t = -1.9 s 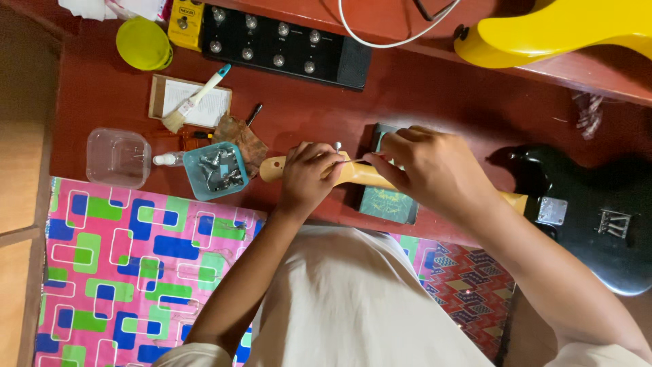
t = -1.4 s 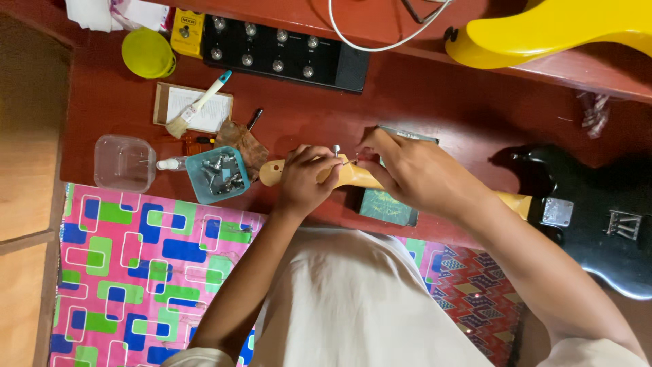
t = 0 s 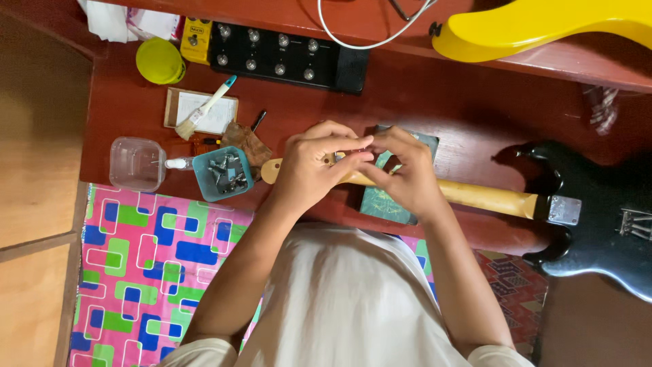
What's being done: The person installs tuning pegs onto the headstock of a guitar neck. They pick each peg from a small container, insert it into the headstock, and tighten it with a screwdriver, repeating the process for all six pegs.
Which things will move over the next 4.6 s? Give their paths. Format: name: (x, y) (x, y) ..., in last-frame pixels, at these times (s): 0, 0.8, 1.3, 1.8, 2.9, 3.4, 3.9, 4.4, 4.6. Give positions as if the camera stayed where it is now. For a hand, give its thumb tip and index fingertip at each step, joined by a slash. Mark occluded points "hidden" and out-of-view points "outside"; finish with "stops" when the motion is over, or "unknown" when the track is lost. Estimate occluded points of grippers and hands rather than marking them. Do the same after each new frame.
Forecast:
red-handled screwdriver: (359, 151) (364, 156) (363, 152) (360, 153) (355, 145) (360, 148) (190, 173) (153, 177) (144, 177)
left hand: (366, 156)/(370, 142) (378, 163)/(381, 151) (374, 158)/(380, 141) (362, 157)/(370, 144) (361, 148)/(361, 138) (365, 153)/(374, 130) (210, 167)/(203, 169) (169, 175)/(162, 178) (157, 175)/(153, 180)
right hand: (356, 162)/(362, 147) (358, 158)/(372, 149) (355, 167)/(364, 156) (360, 160)/(360, 151) (356, 153)/(368, 145) (356, 150)/(370, 150) (308, 156)/(312, 145) (229, 170)/(227, 173) (224, 161)/(220, 165)

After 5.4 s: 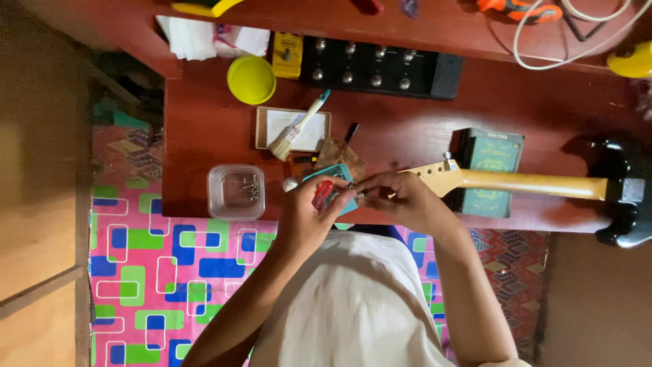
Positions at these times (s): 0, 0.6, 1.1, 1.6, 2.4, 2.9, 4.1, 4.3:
red-handled screwdriver: (323, 193) (446, 150) (431, 152) (422, 153) (418, 170) (312, 226) (297, 220) (296, 219)
chrome tuning peg: (358, 193) (451, 160) (435, 165) stops
left hand: (350, 194)/(344, 185) (467, 158)/(461, 163) (452, 161)/(442, 161) (444, 159)/(431, 156) (440, 176)/(430, 167) (326, 221)/(314, 217) (313, 215)/(307, 211) (313, 215)/(306, 211)
right hand: (363, 203)/(356, 193) (472, 173)/(463, 166) (459, 171)/(453, 169) (449, 172)/(452, 164) (464, 168)/(467, 165) (369, 202)/(369, 201) (336, 189)/(335, 191) (332, 190)/(333, 192)

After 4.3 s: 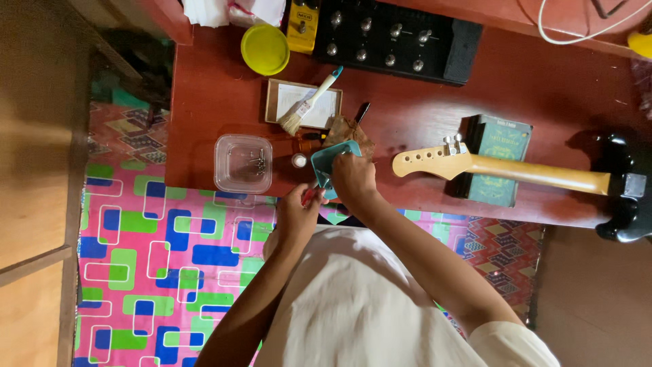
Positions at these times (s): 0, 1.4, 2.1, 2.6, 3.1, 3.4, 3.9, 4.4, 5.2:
red-handled screwdriver: (308, 196) (465, 172) (462, 160) (452, 162) (452, 159) (452, 160) (451, 161) (454, 160) (574, 155)
left hand: (326, 192)/(318, 189) (494, 172)/(490, 174) (471, 152)/(477, 146) (453, 157)/(464, 153) (456, 155)/(464, 152) (458, 155)/(463, 151) (459, 155)/(462, 153) (463, 158)/(468, 148) (477, 161)/(479, 136)
right hand: (343, 172)/(343, 173) (506, 175)/(507, 171) (486, 161)/(489, 156) (467, 160)/(470, 158) (463, 164)/(467, 158) (463, 164)/(465, 158) (471, 163)/(473, 162) (475, 163)/(478, 160) (588, 151)/(574, 149)

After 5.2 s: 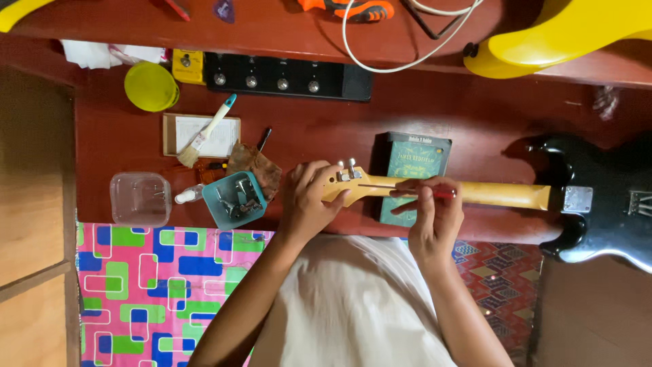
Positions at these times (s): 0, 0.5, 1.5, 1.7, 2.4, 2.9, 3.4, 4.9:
red-handled screwdriver: (420, 191) (401, 181) (391, 184) (391, 183) (389, 181) (387, 182) (385, 182) (361, 182)
right hand: (429, 187)/(423, 183) (409, 178)/(407, 175) (390, 180)/(393, 180) (385, 182)/(393, 175) (394, 178)/(401, 176) (392, 180)/(400, 182) (393, 178)/(401, 182) (371, 191)/(364, 186)

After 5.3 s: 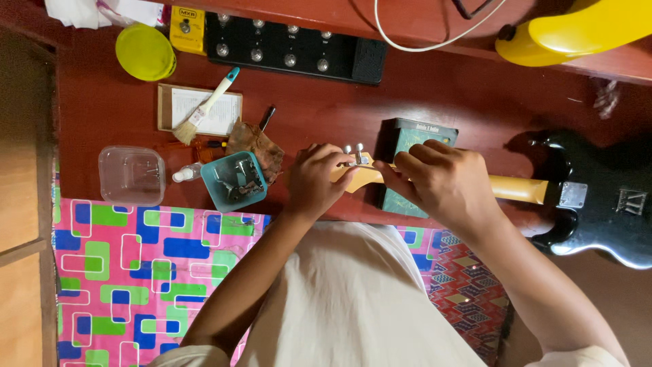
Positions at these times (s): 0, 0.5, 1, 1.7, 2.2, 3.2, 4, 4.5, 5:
red-handled screwdriver: (379, 166) (396, 170) (400, 169) (394, 168) (389, 168) (398, 173) (392, 162) (391, 160) (392, 139)
left hand: (354, 169)/(352, 161) (398, 177)/(400, 163) (401, 174)/(403, 164) (410, 179)/(420, 164) (408, 179)/(414, 164) (407, 182)/(421, 169) (395, 170)/(407, 159) (402, 170)/(414, 155) (403, 148)/(404, 124)
right hand: (383, 164)/(413, 182) (396, 161)/(410, 181) (401, 163)/(406, 171) (390, 167)/(399, 161) (377, 162)/(393, 159) (382, 174)/(390, 165) (383, 165)/(396, 182) (386, 167)/(397, 166) (388, 166)/(396, 132)

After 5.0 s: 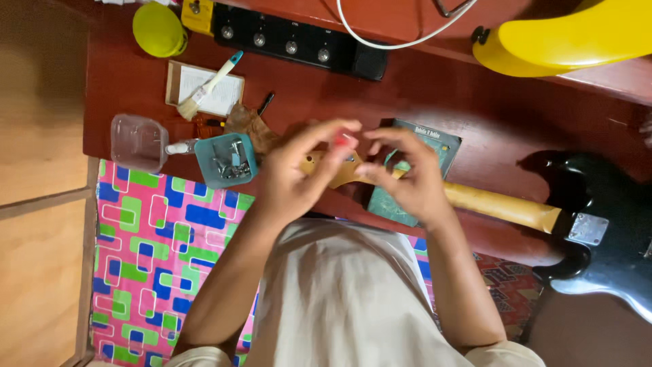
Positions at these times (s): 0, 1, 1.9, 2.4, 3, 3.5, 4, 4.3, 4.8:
red-handled screwdriver: (342, 142) (318, 135) (313, 132) (183, 161) (180, 187) (148, 172) (207, 168) (263, 152) (285, 157)
chrome tuning peg: hidden hidden hidden hidden hidden (206, 161) (247, 181) (296, 159) (313, 162)
left hand: (352, 152)/(357, 127) (328, 142)/(325, 147) (324, 140)/(325, 142) (192, 165)/(206, 159) (183, 188)/(183, 191) (156, 172)/(169, 172) (234, 179)/(240, 169) (292, 153)/(294, 147) (314, 153)/(313, 150)
right hand: (357, 168)/(368, 134) (346, 145)/(350, 143) (349, 141)/(351, 140) (271, 180)/(279, 174) (254, 170)/(245, 175) (211, 160)/(211, 158) (259, 181)/(263, 164) (309, 166)/(304, 167) (314, 178)/(306, 173)

